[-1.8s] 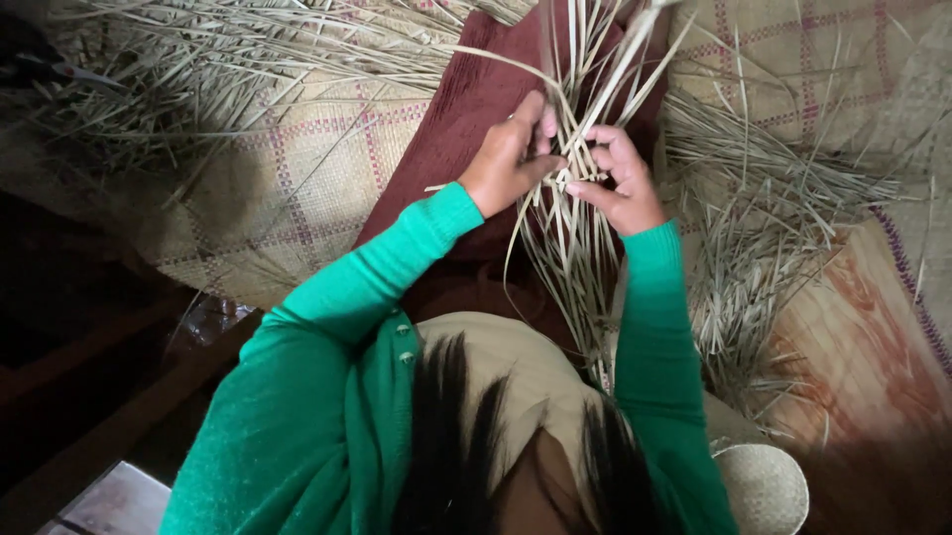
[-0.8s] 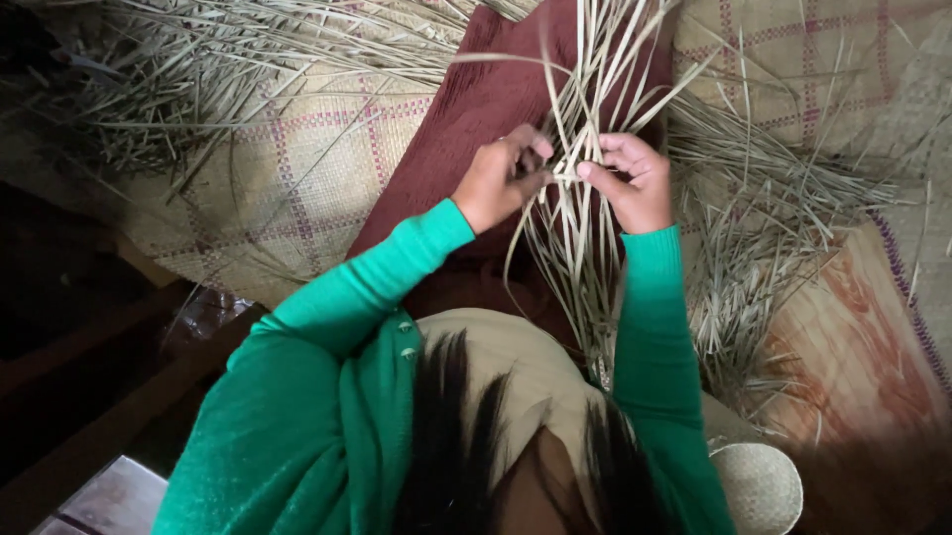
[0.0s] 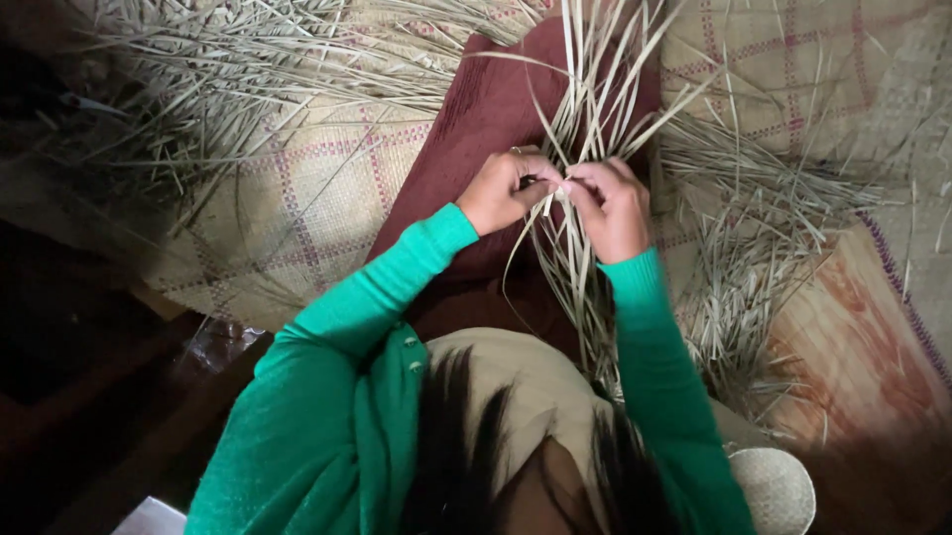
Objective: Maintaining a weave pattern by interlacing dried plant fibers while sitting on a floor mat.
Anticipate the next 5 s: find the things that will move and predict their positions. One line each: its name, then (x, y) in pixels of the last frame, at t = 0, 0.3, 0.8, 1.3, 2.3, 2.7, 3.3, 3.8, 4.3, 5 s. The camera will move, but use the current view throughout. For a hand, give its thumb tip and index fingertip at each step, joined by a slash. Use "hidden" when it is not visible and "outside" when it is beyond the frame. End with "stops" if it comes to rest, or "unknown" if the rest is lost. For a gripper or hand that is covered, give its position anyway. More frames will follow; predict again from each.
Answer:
right hand: (565, 187)/(569, 177) (568, 184)/(574, 185) (553, 201)/(547, 201) (549, 210)/(555, 200) (580, 180)/(564, 170) (571, 175)/(575, 179) (546, 208)/(552, 207) (566, 203)/(574, 204) (553, 214)/(553, 209) (820, 204)/(829, 62)

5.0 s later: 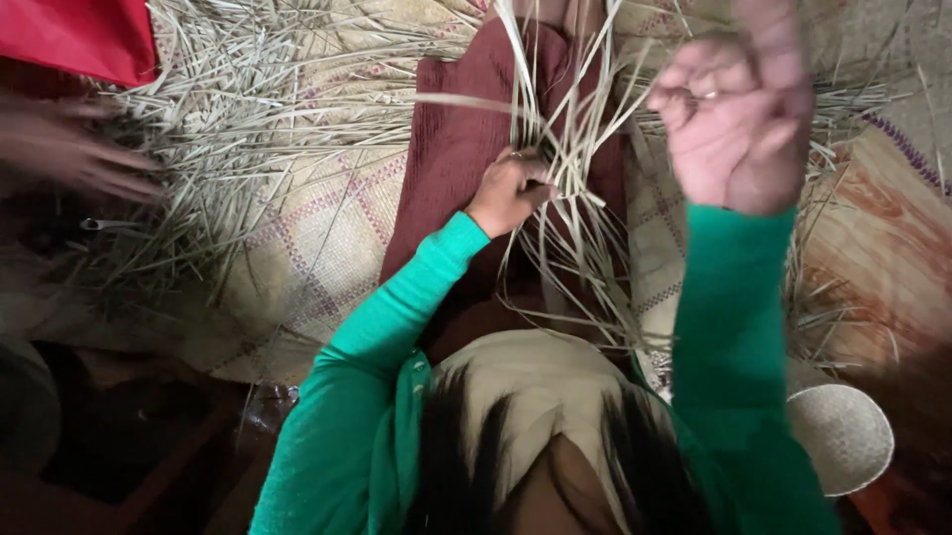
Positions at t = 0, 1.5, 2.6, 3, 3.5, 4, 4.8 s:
bunch of partly woven dried plant fibers: (564, 184) (547, 179) (552, 181) (573, 172) (561, 180) (597, 178) (575, 166)
left hand: (549, 196)/(551, 187) (543, 185)/(545, 181) (551, 177)/(549, 173) (569, 166)/(560, 168) (545, 161)/(539, 130) (599, 195)/(620, 170) (545, 173)/(560, 160)
right hand: (785, 125)/outside (555, 175)/(560, 165) (552, 185)/(574, 171) (573, 182)/(585, 175) (506, 156)/(510, 157) (526, 127)/(520, 122) (586, 177)/(591, 157)

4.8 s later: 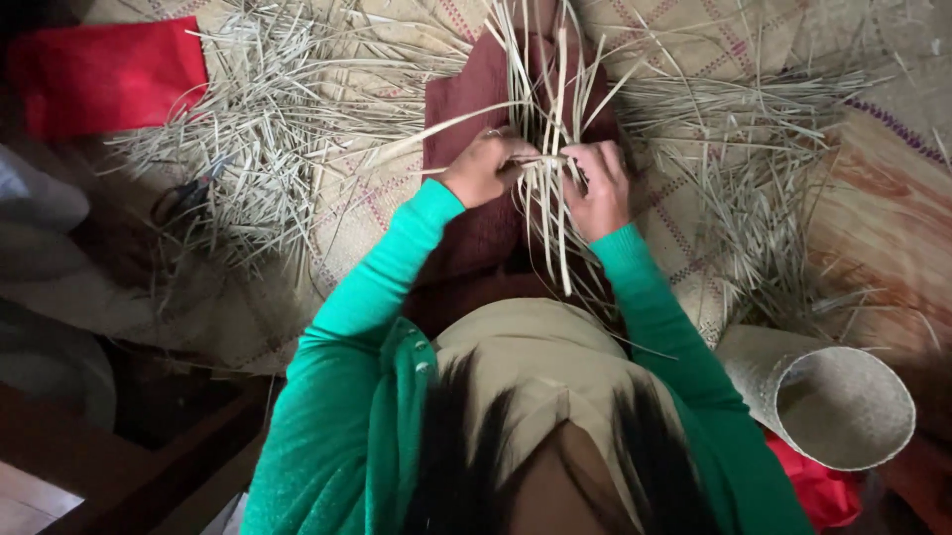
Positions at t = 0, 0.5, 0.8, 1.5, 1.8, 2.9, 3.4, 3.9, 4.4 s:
bunch of partly woven dried plant fibers: (549, 162) (543, 163) (539, 163) (541, 167) (541, 171) (543, 174) (539, 187) stops
left hand: (524, 172)/(536, 158) (530, 154)/(529, 136) (531, 160)/(525, 158) (526, 166)/(523, 161) (530, 176)/(529, 171) (535, 182)/(531, 176) (524, 186)/(524, 182) (501, 178)/(499, 174) (521, 194)/(518, 186)
right hand: (561, 171)/(559, 150) (540, 186)/(530, 187) (542, 191)/(525, 180) (549, 182)/(555, 164) (545, 186)/(558, 174) (548, 182)/(551, 169) (538, 197)/(546, 189) (541, 202)/(552, 190) (548, 195)/(560, 182)

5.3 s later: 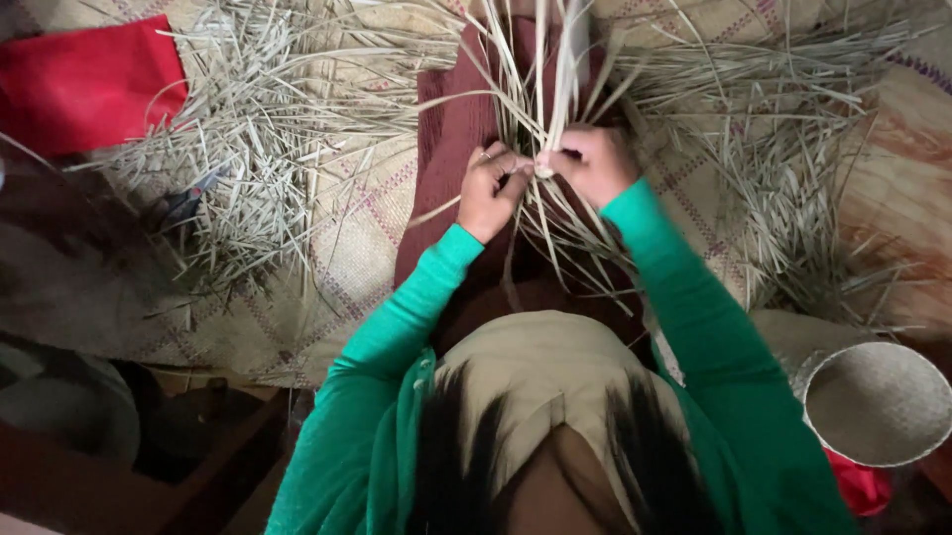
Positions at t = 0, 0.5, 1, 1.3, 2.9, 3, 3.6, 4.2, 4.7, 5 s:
bunch of partly woven dried plant fibers: (541, 166) (543, 170) (538, 177) (539, 172) (504, 183) (505, 181) (508, 178) (510, 171) (518, 178) (518, 176)
left hand: (529, 171)/(533, 171) (530, 179)/(534, 180) (532, 181)/(535, 176) (534, 180)/(538, 178) (488, 178)/(494, 181) (489, 178)/(496, 180) (506, 185)/(503, 183) (513, 185)/(502, 181) (505, 182)/(510, 180) (506, 179)/(507, 179)
right hand: (547, 162)/(565, 166) (531, 158)/(544, 153) (538, 202)/(527, 191) (550, 168)/(539, 163) unknown

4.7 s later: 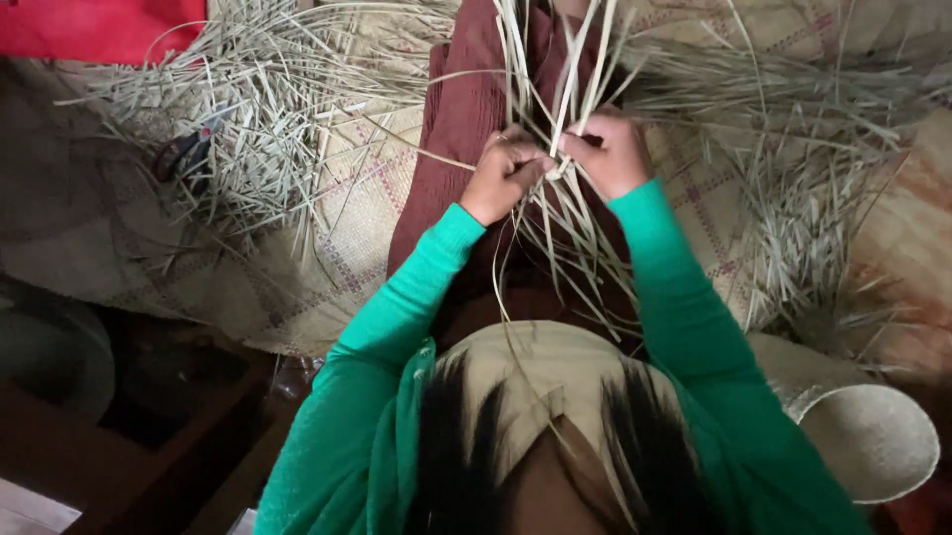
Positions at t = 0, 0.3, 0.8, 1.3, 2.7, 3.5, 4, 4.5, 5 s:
left hand: (545, 167)/(551, 166) (550, 163)/(550, 164) (558, 164)/(554, 167) (554, 162)/(552, 174) (560, 161)/(552, 165) (555, 156)/(549, 157) (551, 163)/(535, 166) (559, 162)/(544, 168) (546, 148)/(553, 155)
right hand: (565, 144)/(569, 136) (568, 139)/(570, 132) (575, 134)/(583, 128) (551, 198)/(543, 196) (571, 173)/(577, 165) (594, 134)/(573, 126) (567, 177)/(564, 165) (570, 172)/(569, 163) (568, 174)/(552, 167)

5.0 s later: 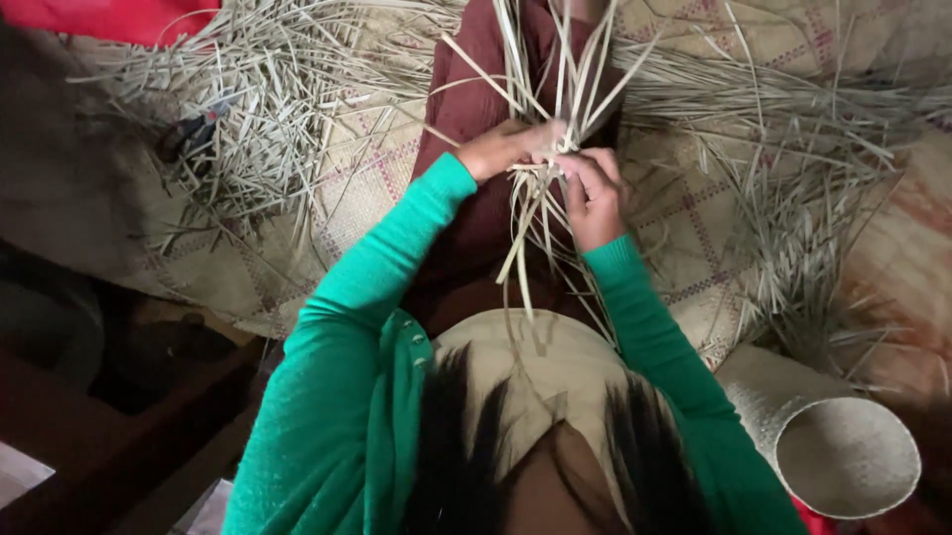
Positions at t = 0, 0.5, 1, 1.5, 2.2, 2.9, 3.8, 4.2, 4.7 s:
left hand: (550, 142)/(557, 150) (450, 128)/(460, 94) (545, 165)/(540, 161) (546, 170)/(544, 170) (541, 161)/(540, 164) (560, 167)/(560, 169) (568, 161)/(565, 161) (558, 151)/(552, 143) (553, 144)/(555, 111)
right hand: (571, 170)/(555, 161) (564, 171)/(555, 160) (564, 173)/(553, 167) (557, 170)/(556, 166) (556, 180)/(550, 179) (582, 141)/(578, 133) (567, 163)/(569, 157) (569, 167)/(563, 163) (574, 158)/(572, 149)

